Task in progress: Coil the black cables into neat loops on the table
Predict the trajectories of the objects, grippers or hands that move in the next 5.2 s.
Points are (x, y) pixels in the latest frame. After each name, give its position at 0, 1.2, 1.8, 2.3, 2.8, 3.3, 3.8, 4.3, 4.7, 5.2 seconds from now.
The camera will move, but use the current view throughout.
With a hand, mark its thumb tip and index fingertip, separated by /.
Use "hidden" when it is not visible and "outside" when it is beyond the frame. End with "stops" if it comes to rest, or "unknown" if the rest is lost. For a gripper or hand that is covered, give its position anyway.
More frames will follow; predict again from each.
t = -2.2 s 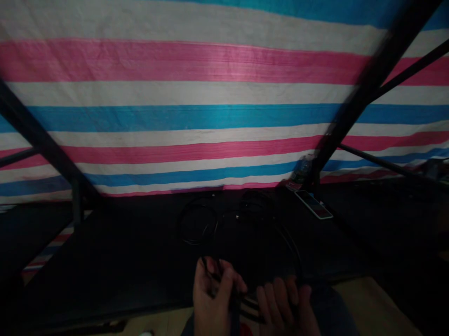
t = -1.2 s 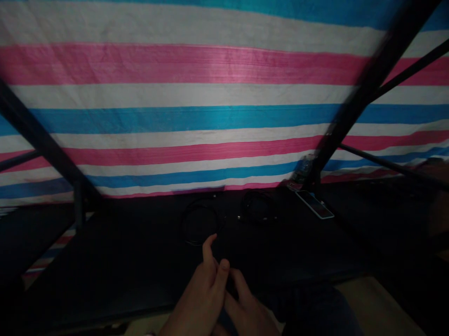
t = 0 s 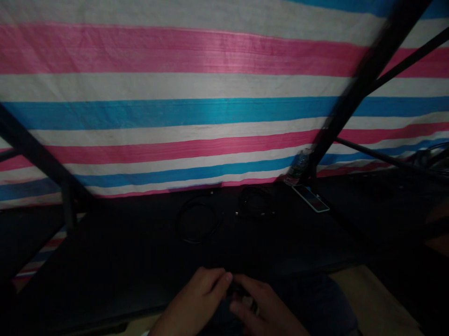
black cable: (235, 301) (241, 252) (232, 281) (259, 230) (264, 209) (259, 207) stops
black cable: (196, 220) (196, 220) (196, 220) (196, 220) (196, 220) (196, 220) (201, 252) (206, 256) (201, 256) (202, 237)
left hand: (228, 273)/(227, 291) (214, 229)/(214, 247) (215, 237)/(206, 259) (249, 221)/(249, 223) (183, 226)/(177, 217) (173, 248)/(176, 232) (177, 240)/(175, 236) (184, 240)/(186, 234) (194, 225)/(195, 224) (200, 204)/(201, 208)
right hand: (234, 307)/(229, 284) (254, 280)/(245, 273) (248, 267)/(240, 266) (280, 206)/(272, 207) (278, 195)/(278, 194) (249, 251)/(245, 247) (230, 250)/(229, 242) (233, 249)/(231, 241) (220, 225)/(218, 218) (226, 203)/(228, 201)

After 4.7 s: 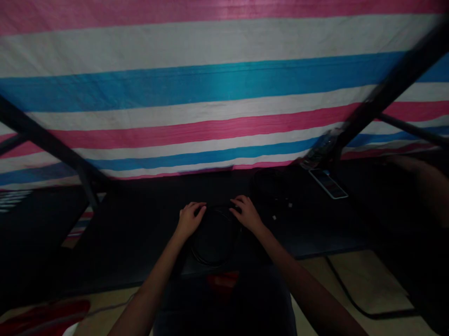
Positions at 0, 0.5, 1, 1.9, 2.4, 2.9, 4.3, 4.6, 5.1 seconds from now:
black cable: (214, 234) (215, 216) (216, 213) (216, 213) (203, 220) (203, 230) (207, 227) (206, 225) (205, 209)
left hand: (207, 208)/(207, 206) (212, 188)/(213, 191) (213, 188)/(215, 189) (212, 190)/(214, 191) (205, 191)/(210, 190) (208, 190)/(208, 193) (213, 191)/(214, 190) (211, 191)/(213, 190) (208, 189)/(209, 189)
right hand: (232, 208)/(230, 201) (238, 188)/(239, 185) (248, 183)/(236, 185) (242, 189)/(240, 190) (329, 205)/(335, 204) (337, 243)/(337, 247) (217, 193)/(216, 186) (226, 189)/(224, 191) (227, 188)/(226, 179)

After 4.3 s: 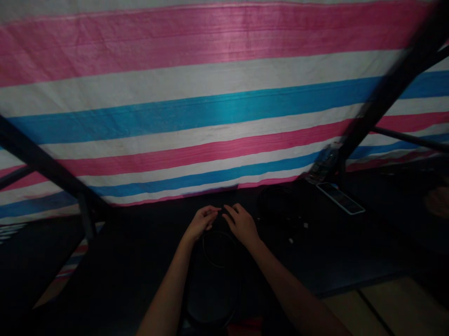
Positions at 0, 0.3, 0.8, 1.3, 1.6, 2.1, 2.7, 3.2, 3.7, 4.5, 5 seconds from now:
black cable: (217, 257) (216, 255) (214, 236) (206, 241) (222, 258) (218, 238) (217, 261) (220, 250) (218, 242) (225, 222) (226, 230)
left hand: (221, 213)/(222, 212) (220, 213)/(221, 212) (216, 211)/(216, 212) (208, 216)/(207, 218) (219, 227)/(215, 229) (209, 215)/(208, 216) (213, 227)/(213, 226) (216, 224)/(216, 224) (212, 215)/(212, 216) (211, 203)/(211, 196) (222, 218)/(226, 220)
right hand: (225, 216)/(224, 208) (234, 210)/(232, 213) (236, 209)/(234, 199) (242, 204)/(239, 206) (228, 220)/(228, 217) (245, 205)/(241, 197) (231, 220)/(231, 225) (234, 220)/(229, 218) (239, 214)/(234, 209) (241, 209)/(238, 198) (236, 218)/(232, 219)

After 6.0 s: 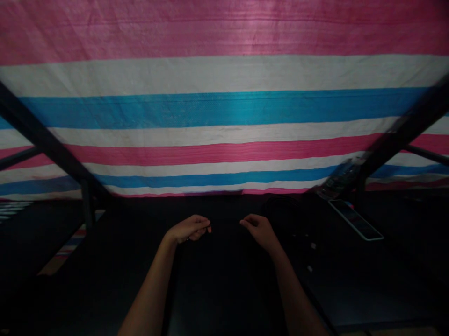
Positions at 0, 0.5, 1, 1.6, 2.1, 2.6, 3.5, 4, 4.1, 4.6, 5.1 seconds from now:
black cable: (226, 226) (215, 226) (223, 209) (207, 202) (226, 202) (215, 205) (222, 204) (222, 204) (222, 205) (220, 207) (209, 211)
left hand: (212, 222)/(209, 231) (190, 204)/(185, 215) (205, 206)/(206, 215) (166, 194)/(165, 209) (224, 211)/(228, 229) (194, 199)/(199, 208) (216, 208)/(216, 217) (218, 209)/(218, 219) (222, 211)/(223, 221) (228, 216)/(229, 222) (200, 204)/(199, 201)
right hand: (241, 220)/(243, 226) (238, 237)/(247, 249) (241, 216)/(242, 225) (244, 221)/(246, 230) (249, 210)/(246, 220) (242, 215)/(240, 222) (243, 214)/(242, 222) (243, 215)/(242, 221) (241, 214)/(240, 221) (239, 217)/(239, 221) (235, 226)/(240, 236)

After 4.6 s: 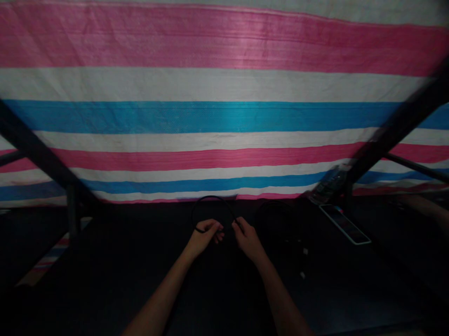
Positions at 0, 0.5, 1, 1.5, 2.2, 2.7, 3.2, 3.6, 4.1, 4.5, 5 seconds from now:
black cable: (214, 214) (203, 218) (206, 214) (201, 223) (185, 219) (193, 236) (210, 239) (224, 267) (225, 265) (218, 235) (221, 247)
left hand: (222, 222)/(223, 229) (194, 210)/(193, 208) (207, 218)/(208, 219) (225, 228)/(227, 230) (209, 214)/(212, 214) (229, 237)/(222, 214) (229, 238)/(225, 214) (205, 213)/(216, 219) (225, 233)/(216, 244) (203, 210)/(199, 223) (217, 220)/(214, 232)
right hand: (233, 224)/(233, 228) (229, 233)/(234, 244) (236, 225)/(234, 232) (225, 232)/(220, 234) (225, 235)/(224, 242) (219, 234)/(222, 244) (229, 225)/(231, 231) (219, 241)/(216, 246) (224, 237)/(226, 243) (228, 229)/(229, 238) unknown

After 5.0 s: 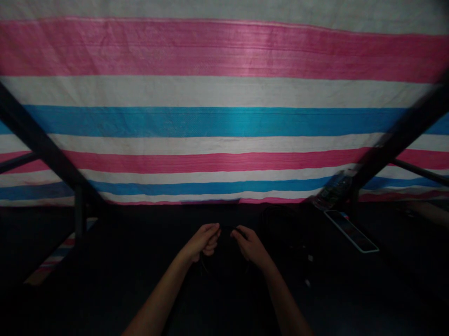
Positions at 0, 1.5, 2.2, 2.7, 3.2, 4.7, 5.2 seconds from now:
black cable: (224, 251) (218, 223) (205, 218) (213, 221) (217, 224) (213, 222) (219, 215)
left hand: (220, 224)/(218, 235) (203, 212)/(204, 222) (188, 207)/(187, 216) (191, 207)/(194, 212) (198, 209)/(200, 214) (199, 215)/(201, 230) (204, 216)/(208, 231)

